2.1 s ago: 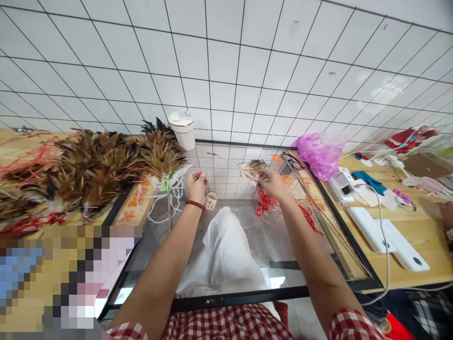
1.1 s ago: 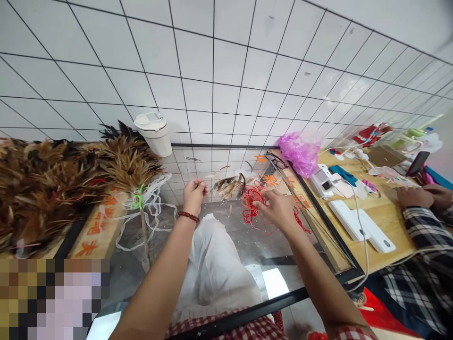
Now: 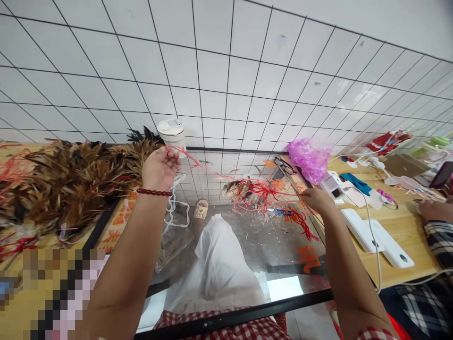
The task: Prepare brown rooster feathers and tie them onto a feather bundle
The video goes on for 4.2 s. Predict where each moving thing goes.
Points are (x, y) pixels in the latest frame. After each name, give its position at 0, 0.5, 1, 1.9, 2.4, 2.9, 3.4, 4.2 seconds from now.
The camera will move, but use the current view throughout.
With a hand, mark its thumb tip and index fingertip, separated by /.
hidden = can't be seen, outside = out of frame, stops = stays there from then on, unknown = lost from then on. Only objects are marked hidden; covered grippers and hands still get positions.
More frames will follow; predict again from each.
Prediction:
thin pink string: (209, 169) (209, 170) (189, 180) (178, 184) (213, 183) (236, 157) (125, 93) (234, 155)
red cord: (264, 193) (264, 193) (317, 201) (290, 196) stops
left hand: (165, 148)/(167, 151) (185, 135)/(183, 138) (173, 149)/(165, 147) (72, 111)/(96, 112) (231, 144)/(240, 154) unknown
right hand: (298, 194)/(297, 192) (234, 187)/(230, 182) (311, 171)/(311, 176) (304, 192)/(309, 199) (268, 172)/(266, 155) (293, 164)/(291, 168) (300, 189)/(303, 184) (297, 158)/(297, 163)

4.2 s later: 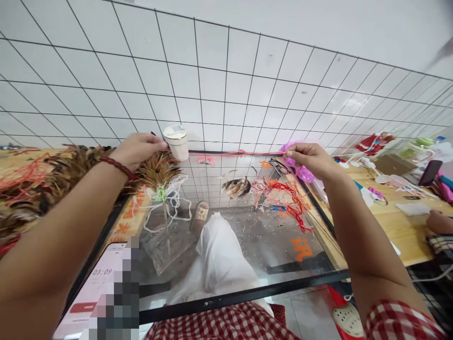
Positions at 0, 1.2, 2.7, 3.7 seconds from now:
thin pink string: (230, 153) (235, 186) (257, 182) (266, 186)
red cord: (283, 192) (283, 192) (283, 192) (248, 230)
right hand: (283, 154)/(285, 159) (235, 185)/(236, 193) (283, 178)/(279, 179) (282, 185)/(285, 187)

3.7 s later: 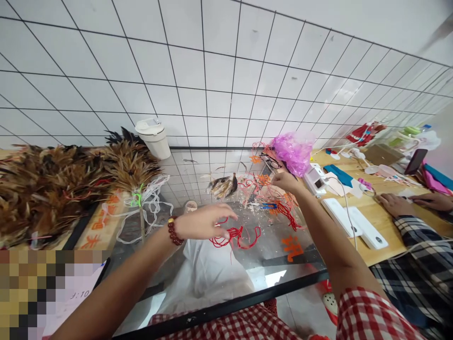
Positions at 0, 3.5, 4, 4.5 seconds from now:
thin pink string: (255, 184) (272, 92) (274, 137) (257, 140)
left hand: (232, 233)/(241, 221) (212, 115)/(206, 133) (167, 144)/(163, 148) (161, 138)/(159, 141)

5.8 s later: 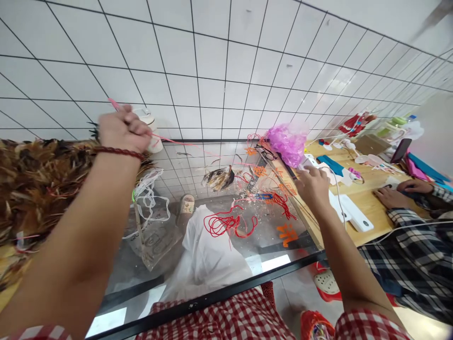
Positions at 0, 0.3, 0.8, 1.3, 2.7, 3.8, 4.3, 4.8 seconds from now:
thin pink string: (170, 142) (206, 169) (226, 175) (230, 173) (239, 182) (240, 157) (276, 116) (222, 156)
blue thread snips: (264, 196) (264, 196) (266, 193) (259, 177) (249, 186) (269, 195) stops
left hand: (133, 113)/(130, 108) (195, 137)/(196, 141) (231, 170)/(233, 173) (235, 174)/(236, 173) (242, 183)/(243, 182) unknown
right hand: (295, 180)/(294, 179) (274, 194)/(272, 197) (271, 193)/(274, 196) (262, 180)/(263, 176) (253, 185)/(248, 192) (286, 150)/(286, 155) (398, 80)/(404, 88) (278, 160)/(279, 157)

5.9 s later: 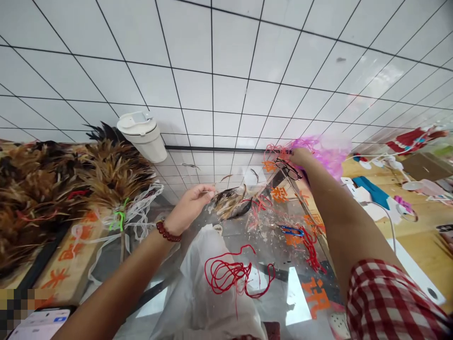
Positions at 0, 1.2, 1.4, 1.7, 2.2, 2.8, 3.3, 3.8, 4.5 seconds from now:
thin pink string: (276, 153) (283, 160) stops
red cord: (234, 273) (244, 271) (249, 275) (266, 259) (248, 241) (261, 281) outside (130, 208) (158, 229)
left hand: (219, 193)/(217, 193) (233, 283)/(229, 268) (237, 269)/(236, 275) (237, 260)/(225, 252) (174, 207)/(165, 214) (97, 185)/(95, 190) outside unknown
right hand: (286, 155)/(291, 154) (258, 276)/(248, 255) (260, 274)/(257, 272) (312, 263)/(308, 261) (353, 267)/(350, 265) outside unknown

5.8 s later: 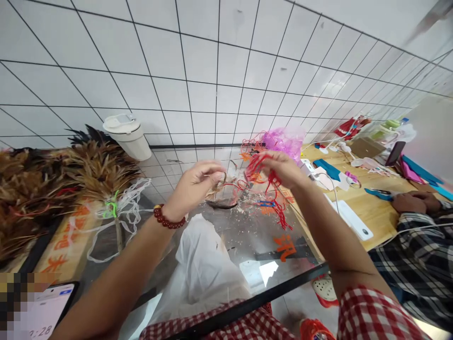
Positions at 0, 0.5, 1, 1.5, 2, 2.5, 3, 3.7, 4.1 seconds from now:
red cord: (260, 170) (258, 146) stops
left hand: (225, 174)/(224, 174) (192, 183)/(194, 184) (222, 207)/(221, 209) (244, 201)/(243, 202) (196, 172)/(194, 178) (234, 186)/(232, 187) (197, 189)/(195, 187) (196, 213)/(198, 202) (182, 212)/(184, 203)
right hand: (256, 157)/(256, 160) (269, 137)/(271, 128) (262, 196)/(260, 196) (262, 191)/(264, 194) (260, 216)/(261, 217) (242, 201)/(240, 195) (267, 195)/(264, 192) (170, 170)/(170, 161) (232, 222)/(223, 206)

